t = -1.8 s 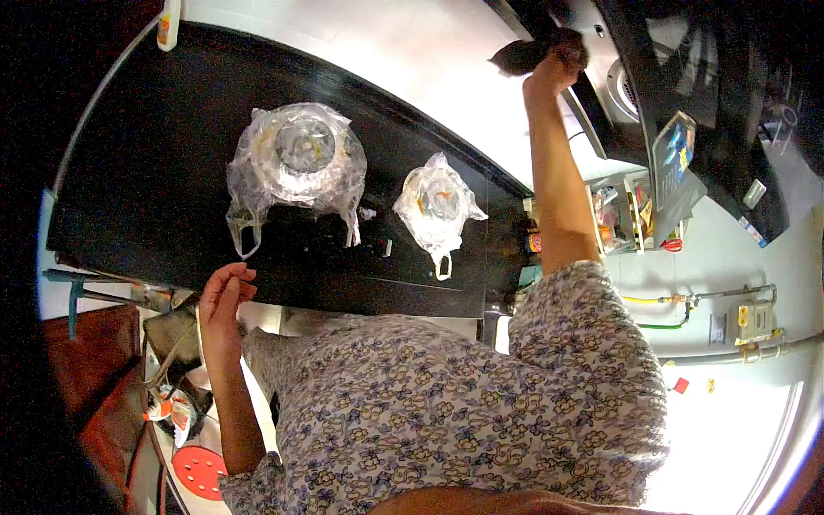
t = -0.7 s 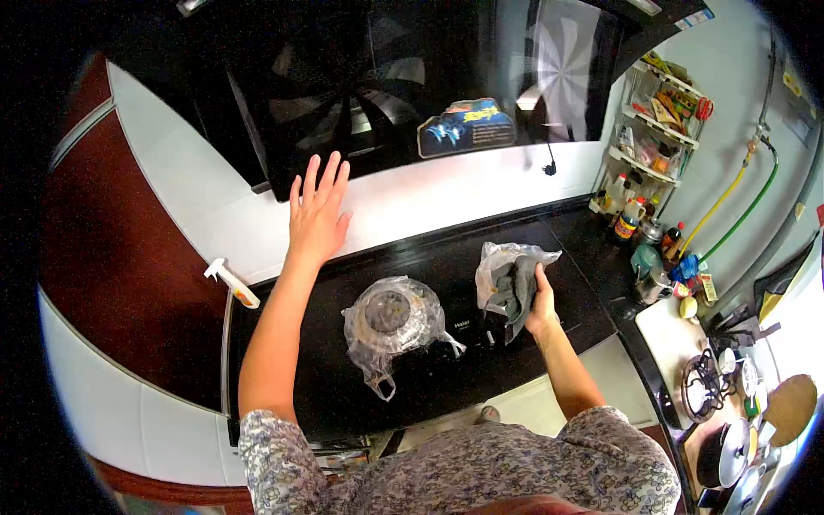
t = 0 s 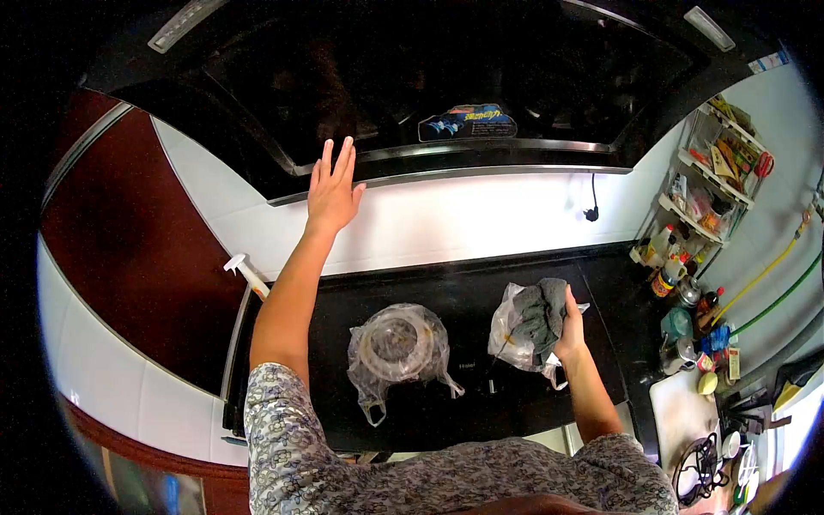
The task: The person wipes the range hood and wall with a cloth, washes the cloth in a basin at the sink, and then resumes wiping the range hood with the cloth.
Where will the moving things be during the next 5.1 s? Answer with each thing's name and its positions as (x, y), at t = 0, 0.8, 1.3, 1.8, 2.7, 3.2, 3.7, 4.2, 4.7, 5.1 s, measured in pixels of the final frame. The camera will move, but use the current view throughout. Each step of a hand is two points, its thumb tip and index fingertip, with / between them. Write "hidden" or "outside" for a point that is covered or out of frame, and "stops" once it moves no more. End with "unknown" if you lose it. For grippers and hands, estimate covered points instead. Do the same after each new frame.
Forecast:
dark gray cloth: (541, 315) (474, 294) (491, 322) (493, 297) (513, 99) (558, 25) (291, 83) (600, 43) (655, 66) (595, 35)
black glass range hood panel: (425, 75) (438, 64) stops
left hand: (360, 185)/(352, 147) (412, 318)/(456, 297) (463, 306)/(479, 302) (461, 316)/(453, 316) (334, 400)/(341, 401) (359, 386)/(366, 390) (356, 395)/(363, 400) (345, 405)/(352, 407) (371, 399)/(378, 407) (410, 384)/(415, 385)
right hand: (570, 286)/(541, 285) (510, 266)/(478, 264) (512, 333)/(514, 273) (505, 288)/(499, 283) (491, 107)/(516, 90) (538, 42)/(549, 16) (298, 111)/(275, 95) (575, 38)/(611, 35) (633, 66)/(660, 58) (576, 57)/(593, 27)

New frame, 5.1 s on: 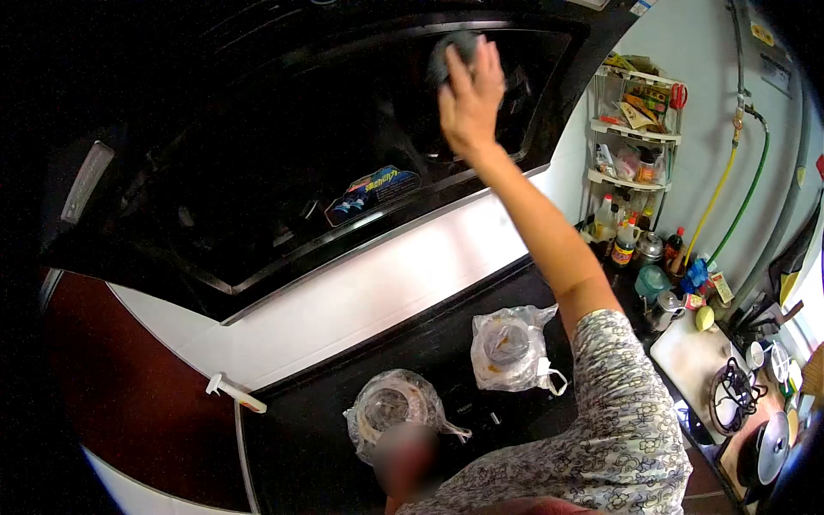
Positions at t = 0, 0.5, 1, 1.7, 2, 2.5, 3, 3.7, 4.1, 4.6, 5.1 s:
dark gray cloth: (457, 58) (503, 153) (567, 86) (549, 152) (560, 72) (527, 179) (554, 83) (539, 231) (528, 293) (510, 325) (555, 143)
left hand: (416, 448)/(421, 447) (422, 451)/(429, 452) (440, 444)/(444, 444) (457, 451)/(459, 452) (457, 444)/(460, 443) (436, 437)/(441, 437) (437, 447)/(443, 448) (443, 445)/(450, 446) (478, 356)/(477, 343) (487, 315)/(485, 312) (513, 362)/(518, 365)
right hand: (446, 89)/(451, 50) (488, 158)/(512, 144) (550, 84)/(581, 78) (551, 158)/(554, 133) (560, 75)/(554, 54) (532, 173)/(523, 155) (572, 97)/(555, 79) (545, 218)/(536, 202) (527, 270)/(504, 277) (533, 332)/(528, 337) (571, 135)/(566, 117)

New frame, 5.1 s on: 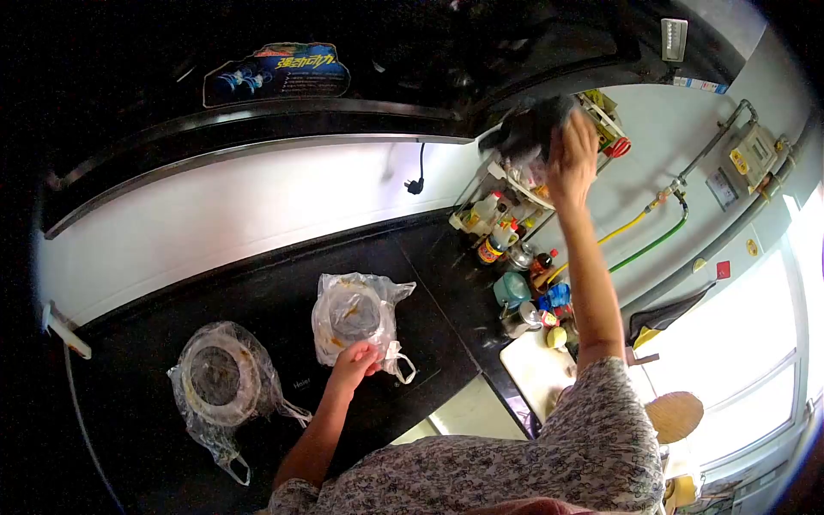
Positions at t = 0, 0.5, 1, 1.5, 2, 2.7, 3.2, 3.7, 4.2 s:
dark gray cloth: (534, 129) (561, 110) (472, 142) (497, 136) (598, 107) (464, 142) (445, 146) (437, 154) (425, 154)
left hand: (375, 348)/(378, 351) (347, 364)/(352, 366) (306, 385)/(312, 386) (309, 386)/(314, 387) (311, 396)/(318, 398) (309, 401)/(316, 404) (300, 423)/(306, 424) (302, 412)/(309, 412) (288, 434)/(294, 432)
right hand: (558, 132)/(564, 112) (583, 88)/(585, 67) (492, 124)/(483, 110) (526, 123)/(508, 97) (614, 87)/(610, 59) (494, 134)/(485, 110) (457, 144)/(462, 115) (453, 143)/(462, 120) (431, 143)/(448, 120)

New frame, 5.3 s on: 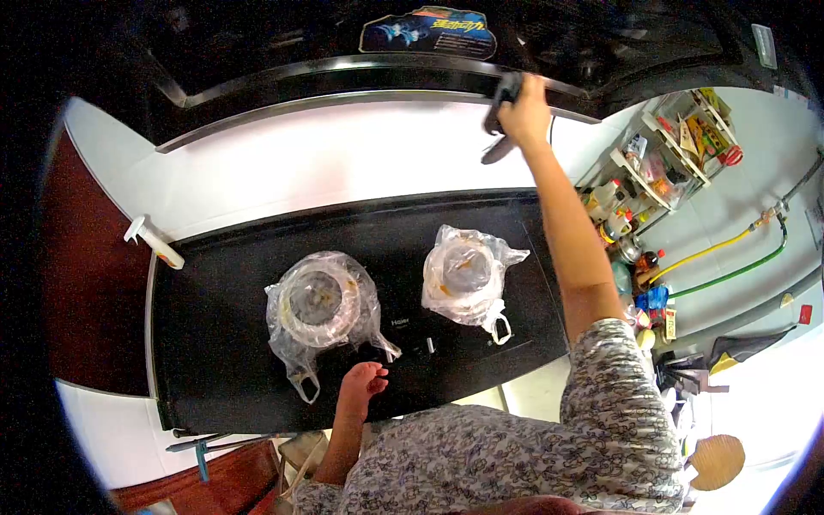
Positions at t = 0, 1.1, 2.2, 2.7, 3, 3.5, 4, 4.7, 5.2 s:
dark gray cloth: (503, 109) (379, 93) (170, 112) (214, 150) (188, 128) (186, 126) (303, 103) (293, 106) (181, 138)
left hand: (371, 367)/(377, 367) (279, 397)/(285, 395) (266, 406)/(272, 404) (255, 410)/(261, 408) (256, 408)/(262, 406) (258, 403)/(264, 401) (282, 392)/(289, 391) (298, 381)/(305, 379) (272, 392)/(279, 390)
right hand: (510, 101)/(525, 77) (362, 85)/(389, 61) (175, 134)/(155, 136) (221, 165)/(214, 161) (196, 139)/(184, 126) (183, 135)/(182, 119) (311, 99)/(311, 84) (300, 126)/(298, 101) (187, 127)/(189, 110)

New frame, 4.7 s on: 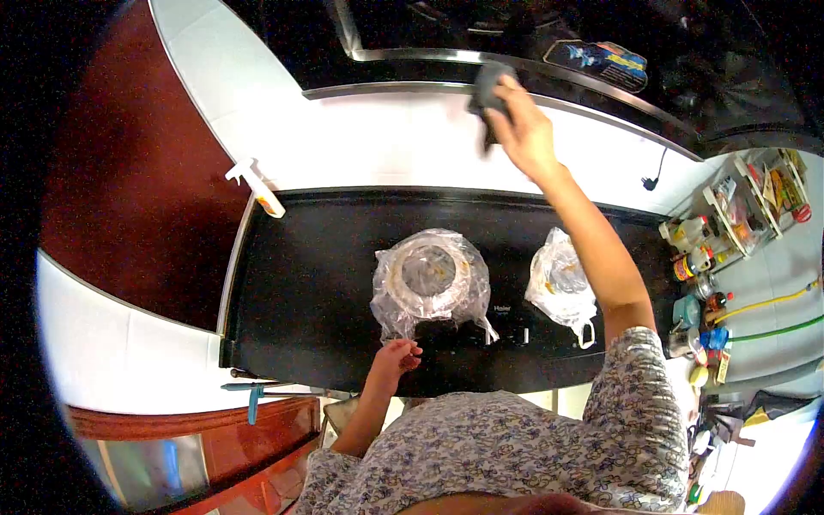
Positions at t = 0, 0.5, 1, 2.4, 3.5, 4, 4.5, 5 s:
dark gray cloth: (491, 93) (351, 88) (517, 106) (651, 139) (707, 158) (686, 159) (656, 160) (656, 140)
left hand: (406, 344)/(413, 344) (370, 351)/(378, 351) (418, 336)/(424, 338) (473, 336)/(475, 337) (504, 326)/(506, 330) (495, 332)/(499, 335) (487, 336)/(489, 338) (482, 338)/(485, 341)
right hand: (492, 112)/(498, 91) (360, 79)/(364, 63) (536, 92)/(530, 69) (656, 125)/(659, 134) (706, 147)/(711, 142) (701, 154)/(699, 154) (693, 151)/(681, 146) (665, 134)/(666, 132)

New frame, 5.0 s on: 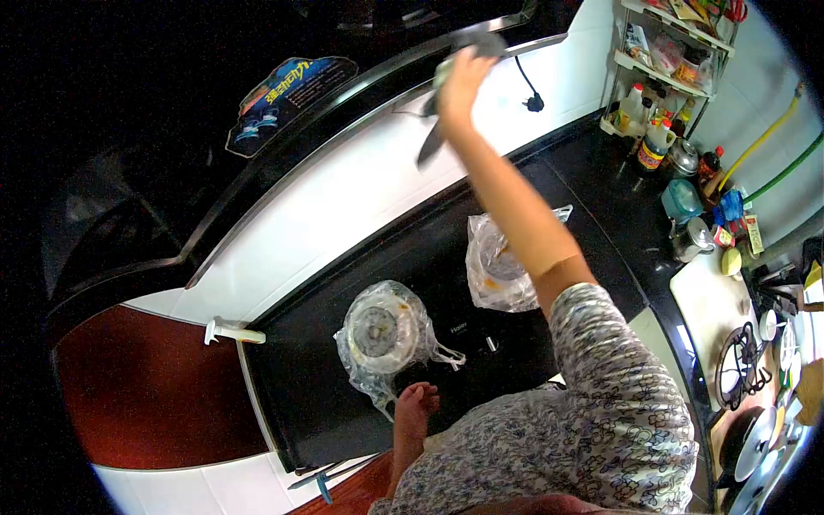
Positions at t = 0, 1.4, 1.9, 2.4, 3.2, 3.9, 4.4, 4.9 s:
dark gray cloth: (457, 75) (432, 249) (466, 259) (527, 36) (371, 120) (313, 170) (280, 181) (243, 211)
left hand: (418, 387)/(426, 386) (368, 295)/(400, 265) (464, 287)/(472, 255) (408, 371)/(422, 362) (404, 384)/(416, 377) (388, 392)/(397, 383) (371, 409)/(378, 402) (352, 428)/(358, 422)
right hand: (460, 59)/(465, 52) (464, 187)/(437, 190) (476, 248)/(475, 238) (524, 25)/(539, 21) (390, 134)/(372, 104) (334, 171)/(305, 173) (294, 195)/(271, 190) (267, 218)/(240, 224)

